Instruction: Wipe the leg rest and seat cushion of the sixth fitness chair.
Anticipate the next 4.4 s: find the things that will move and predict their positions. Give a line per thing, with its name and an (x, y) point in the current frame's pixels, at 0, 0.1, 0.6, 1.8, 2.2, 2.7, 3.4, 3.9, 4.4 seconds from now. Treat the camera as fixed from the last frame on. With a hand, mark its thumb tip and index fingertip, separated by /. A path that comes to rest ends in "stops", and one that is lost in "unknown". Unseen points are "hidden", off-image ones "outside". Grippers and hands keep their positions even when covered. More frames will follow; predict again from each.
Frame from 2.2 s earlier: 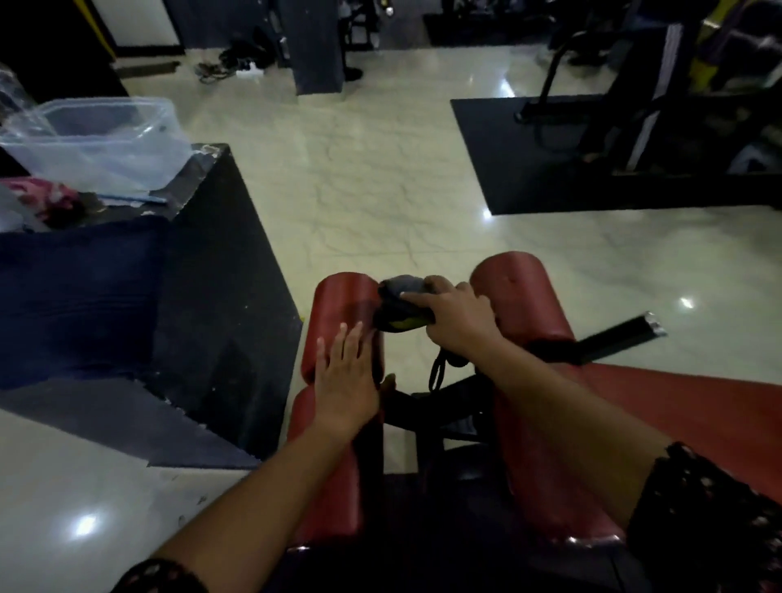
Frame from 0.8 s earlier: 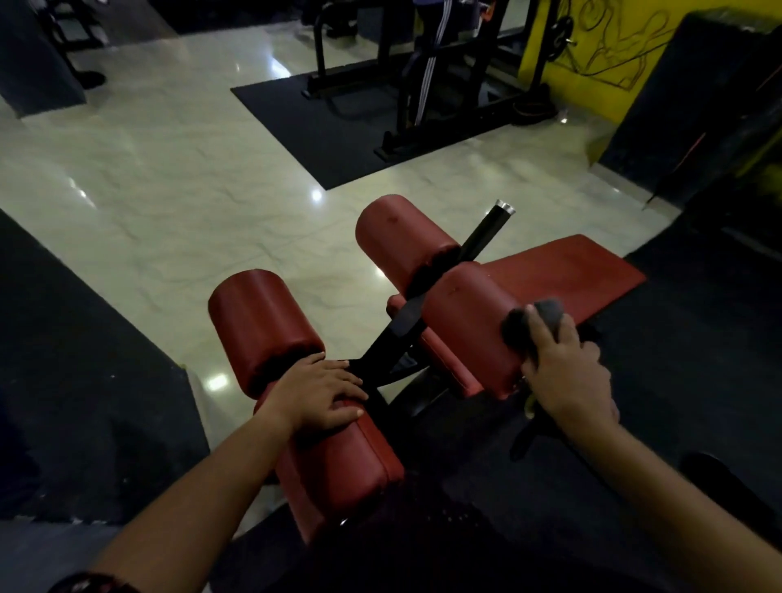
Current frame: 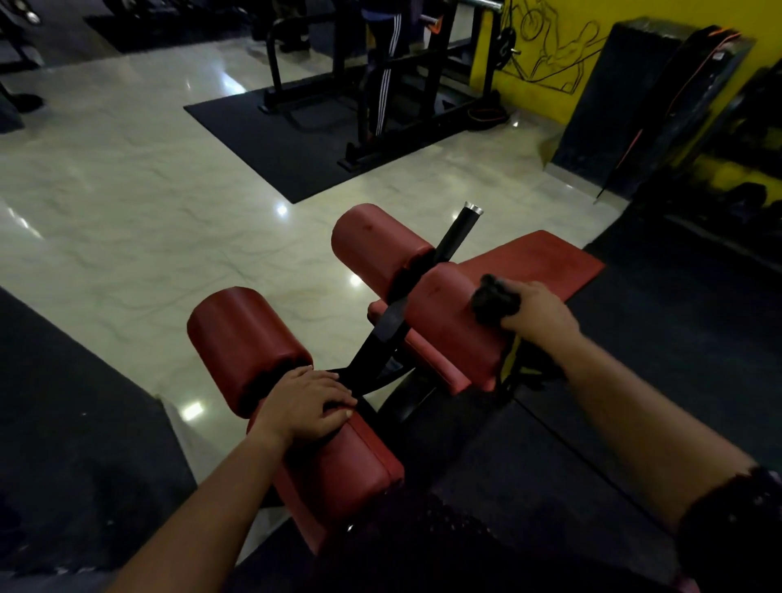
dark gray cleaning cloth: (499, 306) (510, 298) (471, 313) (434, 277) (453, 353) (496, 387) (529, 340) (520, 301) (486, 282)
left hand: (350, 409)/(358, 399) (348, 409)/(357, 399) (344, 404)/(354, 397) (344, 393)/(344, 397) (344, 382)/(329, 366) (357, 392)/(320, 361) (488, 319)/(469, 285) (497, 304)/(465, 273) (480, 299)/(446, 272)
right hand: (507, 319)/(500, 280) (512, 310)/(513, 282) (458, 334)/(447, 314) (436, 288)/(421, 272) (417, 363)/(416, 355) (501, 402)/(484, 370) (529, 360)/(548, 317) (532, 308)/(523, 299) (482, 284)/(470, 263)

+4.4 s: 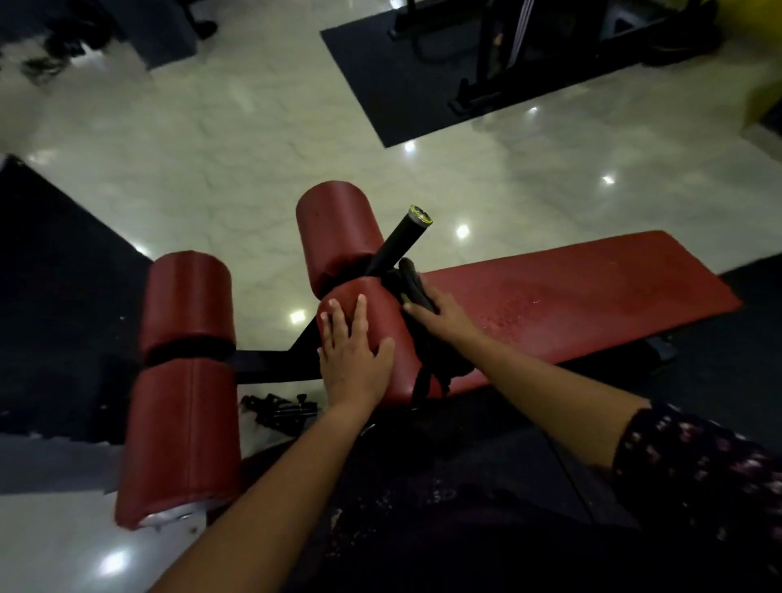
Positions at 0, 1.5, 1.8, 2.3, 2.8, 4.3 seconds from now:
dark gray cleaning cloth: (422, 312) (390, 283) (387, 291) (449, 284) (372, 218) (350, 221)
left hand: (385, 336)/(356, 292) (387, 334)/(326, 304) (389, 327)/(325, 301) (377, 326)/(321, 304) (388, 284)/(328, 274) (390, 278)/(332, 265)
right hand: (406, 316)/(416, 282) (386, 282)/(370, 250) (377, 283)/(347, 251) (471, 294)/(437, 266) (388, 228)/(361, 230) (370, 228)/(336, 214)

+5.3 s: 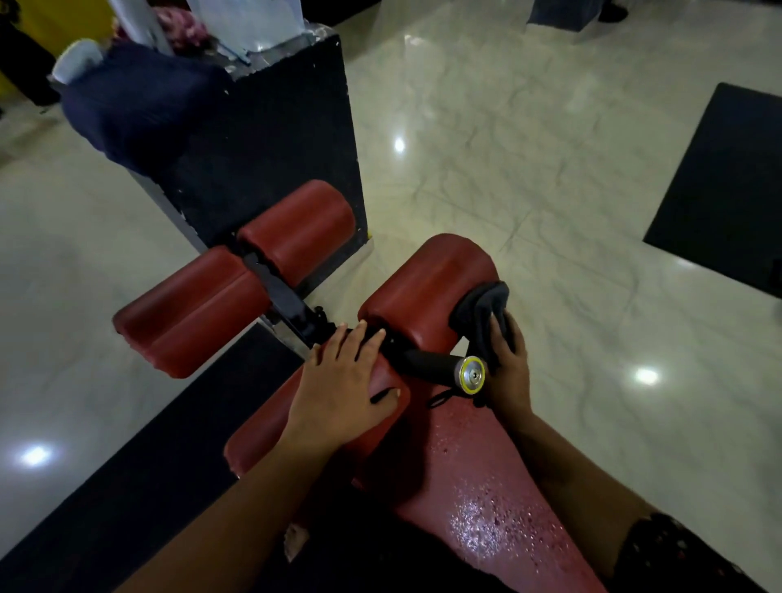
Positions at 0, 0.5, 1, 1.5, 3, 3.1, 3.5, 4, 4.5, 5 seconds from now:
dark gray cleaning cloth: (481, 315) (429, 255) (469, 262) (499, 329) (437, 243) (449, 242) (522, 314) (428, 442) (426, 446) (423, 449)
left hand: (399, 388)/(380, 324) (396, 386)/(379, 328) (397, 386)/(379, 325) (398, 387)/(381, 327) (400, 384)/(384, 325) (399, 384)/(382, 327) (399, 385)/(382, 329) (399, 387)/(381, 332) (398, 387)/(379, 330) (384, 396)/(372, 329)
right hand: (479, 357)/(491, 316) (421, 250)/(402, 229) (474, 280)/(471, 236) (501, 320)/(508, 298) (430, 234)/(411, 232) (446, 229)/(429, 227) (516, 288)/(502, 273) (427, 402)/(426, 397) (422, 433)/(420, 394) (416, 432)/(425, 384)

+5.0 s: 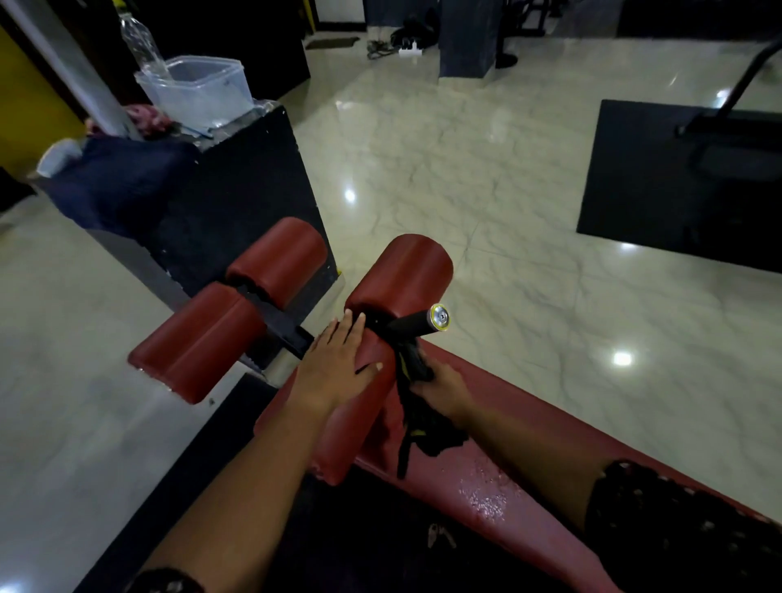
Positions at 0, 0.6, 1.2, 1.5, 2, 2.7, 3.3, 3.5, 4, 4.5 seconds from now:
dark gray cleaning cloth: (422, 403) (437, 413) (426, 442) (392, 438) (375, 451) (444, 343) (389, 447) (398, 475) (442, 379) (462, 368)
left hand: (380, 360)/(359, 311) (369, 389)/(357, 340) (364, 370)/(343, 328) (365, 373)/(342, 331) (379, 395)/(367, 341) (381, 391)/(362, 343) (374, 393)/(361, 345) stops
right hand: (412, 388)/(412, 352) (426, 400)/(413, 369) (424, 448)/(425, 409) (382, 470)/(375, 425) (408, 478)/(364, 471) (452, 360)/(439, 338) (406, 499)/(377, 467) (440, 484)/(401, 486) (472, 399)/(441, 377) (456, 393)/(464, 363)

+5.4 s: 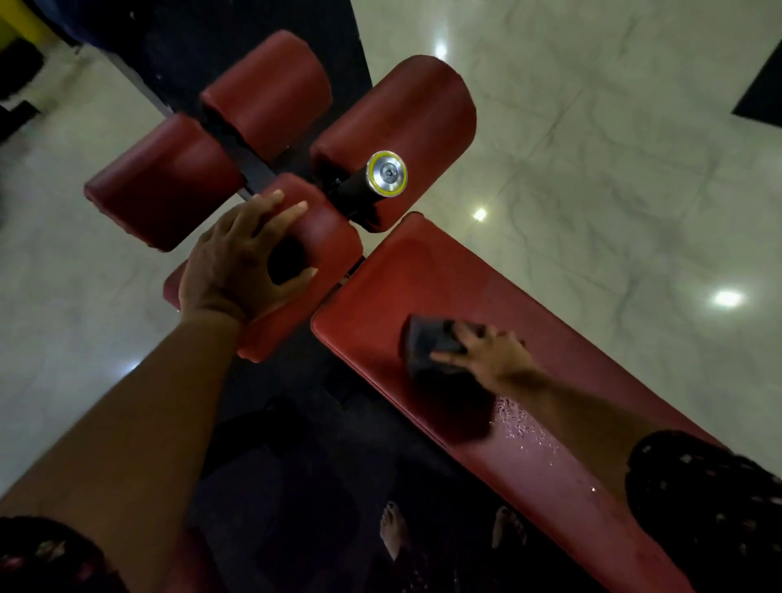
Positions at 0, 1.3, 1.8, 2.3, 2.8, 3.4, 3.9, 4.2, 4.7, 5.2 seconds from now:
dark gray cleaning cloth: (437, 350) (446, 413) (527, 304) (476, 399) (478, 454) (565, 319) (515, 420) (496, 488) (580, 357) (580, 407)
left hand: (309, 270)/(295, 203) (308, 270)/(295, 203) (307, 264)/(288, 201) (298, 285)/(290, 231) (468, 371)/(477, 351) (476, 347)/(488, 326) (477, 352)/(489, 325) (479, 354)/(490, 326) stops
right hand: (476, 359)/(431, 350) (487, 427)/(441, 410) (539, 338)/(536, 289) (478, 459)/(475, 393) (504, 490)/(471, 450) (568, 344)/(575, 307) (497, 466)/(521, 414) (473, 579)/(504, 492) (593, 384)/(600, 346) (567, 440)/(597, 399)

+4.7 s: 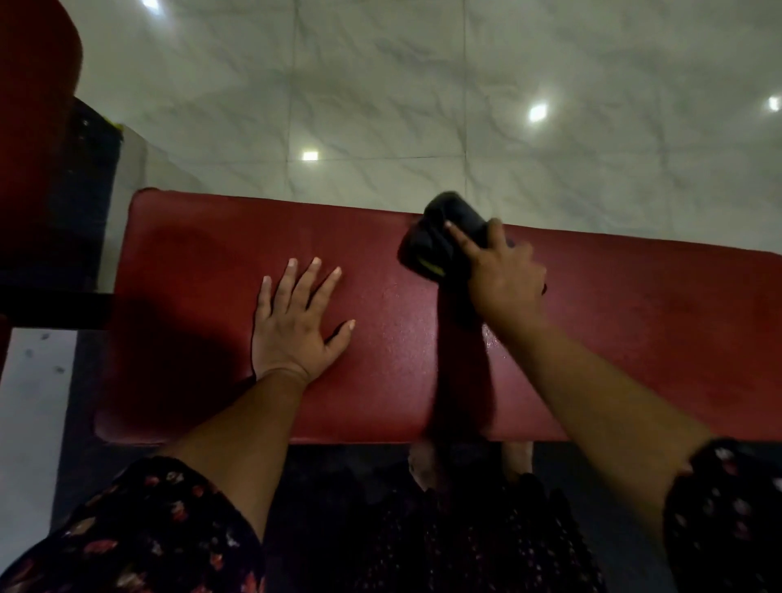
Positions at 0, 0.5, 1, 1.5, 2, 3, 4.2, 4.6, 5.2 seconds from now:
dark gray cleaning cloth: (445, 241) (475, 294) (508, 439) (513, 390) (509, 228) (571, 389) (621, 411) (634, 390) (630, 237)
left hand: (346, 318)/(330, 268) (346, 318)/(330, 269) (383, 306)/(368, 261) (452, 284)/(446, 244) (451, 284)/(445, 243) (454, 283)/(448, 242) (537, 302)/(540, 260) (568, 303)/(560, 261) (566, 302)/(558, 261)
right hand: (473, 261)/(455, 215) (484, 337)/(485, 274) (515, 525)/(520, 436) (520, 444)/(528, 384) (521, 256)/(522, 212) (583, 441)/(589, 377) (614, 459)/(645, 404) (636, 427)/(653, 373) (633, 272)/(643, 228)

